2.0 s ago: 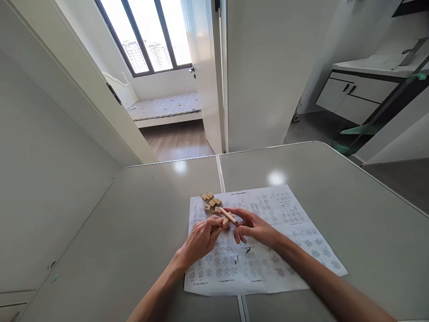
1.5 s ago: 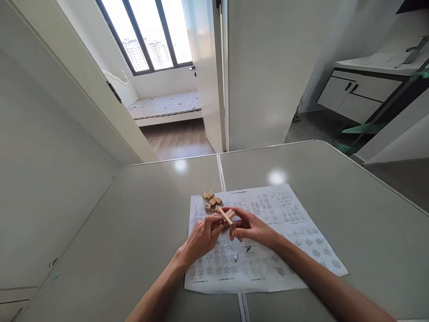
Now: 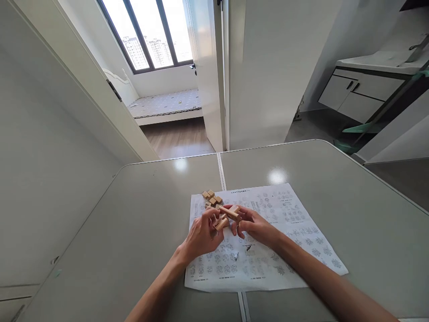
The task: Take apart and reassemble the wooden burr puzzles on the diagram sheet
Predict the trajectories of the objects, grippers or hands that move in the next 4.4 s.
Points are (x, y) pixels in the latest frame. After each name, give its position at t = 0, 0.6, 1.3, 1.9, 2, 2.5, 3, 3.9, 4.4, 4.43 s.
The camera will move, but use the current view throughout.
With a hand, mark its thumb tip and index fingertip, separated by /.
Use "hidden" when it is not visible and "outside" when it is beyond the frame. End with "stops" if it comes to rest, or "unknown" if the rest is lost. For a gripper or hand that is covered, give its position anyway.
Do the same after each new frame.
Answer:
dark wooden cross burr puzzle: (227, 216) (227, 229) (212, 214) (209, 209) (208, 209) (215, 211) (216, 213) (221, 219) (223, 222) (223, 222)
left hand: (221, 227)/(218, 215) (215, 218)/(226, 233) (207, 208)/(208, 217) (202, 203)/(204, 214) (200, 202)/(204, 213) (211, 209)/(212, 213) (214, 214)/(212, 212) (220, 219)/(219, 217) (229, 231)/(224, 208) (228, 230)/(224, 208)
right hand: (236, 227)/(223, 209) (239, 251)/(220, 214) (225, 233)/(219, 223) (225, 228)/(223, 226) (225, 228)/(223, 226) (232, 223)/(228, 220) (233, 223)/(227, 225) (232, 227)/(226, 231) (231, 224)/(230, 221) (231, 223)/(230, 220)

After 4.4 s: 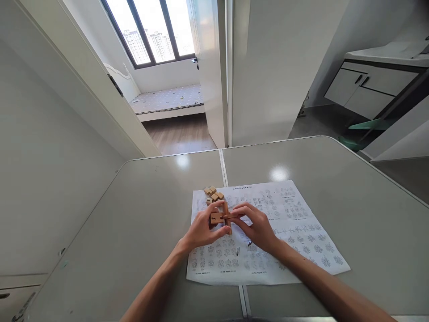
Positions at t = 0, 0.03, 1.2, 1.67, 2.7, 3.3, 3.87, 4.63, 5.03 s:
dark wooden cross burr puzzle: (224, 217) (224, 217) (211, 208) (213, 207) (215, 207) (233, 201) (280, 173) (281, 178) (279, 178)
left hand: (230, 226)/(225, 203) (229, 225)/(225, 203) (204, 200)/(219, 203) (204, 200)/(219, 203) (205, 203)/(216, 199) (218, 210)/(226, 205) (216, 208)/(215, 192) (217, 208)/(213, 189) (217, 209)/(217, 191)
right hand: (233, 219)/(231, 216) (233, 218)/(231, 216) (266, 184)/(259, 184) (274, 182)/(271, 181) (237, 211)/(235, 205) (241, 204)/(239, 204) (286, 173)/(286, 180) (285, 174)/(287, 182) (283, 176)/(286, 182)

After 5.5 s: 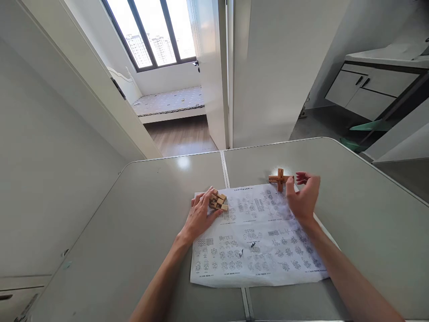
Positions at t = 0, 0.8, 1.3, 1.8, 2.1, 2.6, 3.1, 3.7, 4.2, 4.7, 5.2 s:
light wooden burr puzzle: (219, 202) (224, 205) (226, 212) (229, 220) (230, 222) (229, 222) (231, 222) (232, 221) (218, 204) (225, 205) (242, 207)
left hand: (220, 210)/(216, 190) (225, 215)/(220, 191) (228, 223)/(225, 206) (234, 231)/(229, 214) (234, 235)/(229, 216) (236, 238)/(228, 217) (230, 242)/(229, 217) (230, 236)/(220, 221) (215, 203)/(217, 204) (216, 205)/(224, 204) (230, 216)/(237, 221)
right hand: (289, 178)/(296, 175) (246, 204)/(244, 205) (244, 205)/(243, 207) (250, 195)/(247, 200) (278, 182)/(270, 183) (272, 185)/(266, 184) (255, 196)/(253, 199) (239, 229)/(239, 218) (245, 209)/(243, 204) (245, 207)/(241, 201) (241, 208)/(242, 209)

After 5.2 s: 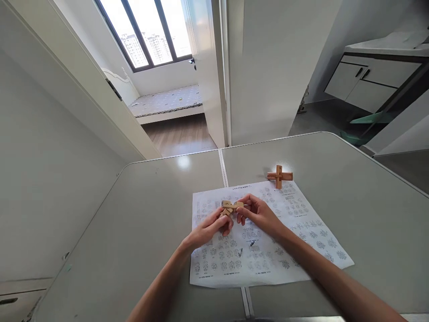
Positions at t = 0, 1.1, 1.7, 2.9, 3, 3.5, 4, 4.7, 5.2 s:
light wooden burr puzzle: (230, 210) (229, 216) (228, 220) (226, 224) (226, 225) (228, 220) (214, 205) stops
left hand: (228, 216)/(234, 220) (237, 230)/(235, 210) (226, 214)/(233, 212) (225, 215)/(231, 217) (225, 215)/(231, 218) (231, 221)/(231, 212) (226, 215)/(215, 198) stops
right hand: (238, 208)/(240, 208) (234, 219)/(236, 215) (234, 222)/(234, 219) (230, 226)/(240, 227) (230, 226)/(240, 226) (231, 221)/(239, 221) (237, 207)/(238, 206) (233, 214)/(232, 213) (232, 214)/(233, 213)

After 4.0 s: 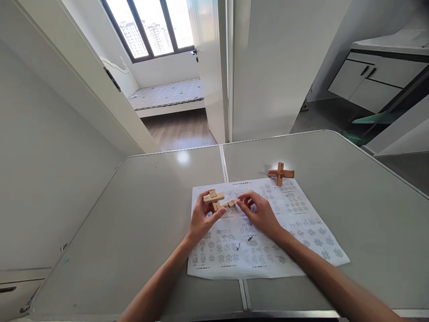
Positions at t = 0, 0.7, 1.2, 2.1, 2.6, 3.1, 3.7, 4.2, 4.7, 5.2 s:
light wooden burr puzzle: (214, 199) (215, 199) (216, 199) (213, 198) (222, 205) (224, 206) (227, 208) (228, 211) (230, 216) (234, 219)
light notched wooden puzzle piece: (229, 205) (231, 207) (232, 207) (230, 201) (231, 211) (230, 213) (232, 214) hidden hidden hidden
left hand: (226, 210)/(215, 193) (226, 208)/(217, 193) (228, 209)/(218, 193) (225, 209)/(213, 191) (234, 220)/(224, 196) (236, 219)/(225, 196) (237, 222)/(227, 198) (238, 226)/(230, 202) (238, 231)/(234, 206) (241, 234)/(239, 210)
right hand: (237, 202)/(237, 201) (232, 209)/(232, 208) (232, 210)/(232, 208) (238, 199)/(236, 196) (236, 207)/(229, 203) (234, 212)/(223, 204) (235, 218)/(227, 203) (235, 217)/(227, 206) (237, 225)/(232, 215) (235, 231)/(228, 213)

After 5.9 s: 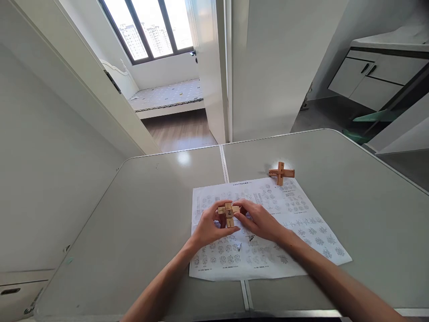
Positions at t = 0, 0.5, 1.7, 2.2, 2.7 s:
light wooden burr puzzle: (229, 214) (230, 215) (230, 216) (231, 211) (263, 179)
left hand: (240, 230)/(233, 205) (242, 234)/(235, 206) (242, 232)/(234, 205) (239, 226)/(229, 198) (232, 215)/(231, 202)
right hand: (235, 214)/(231, 209) (236, 216)/(238, 220) (236, 212)/(241, 226) (238, 206)/(246, 223) (262, 181)/(262, 187)

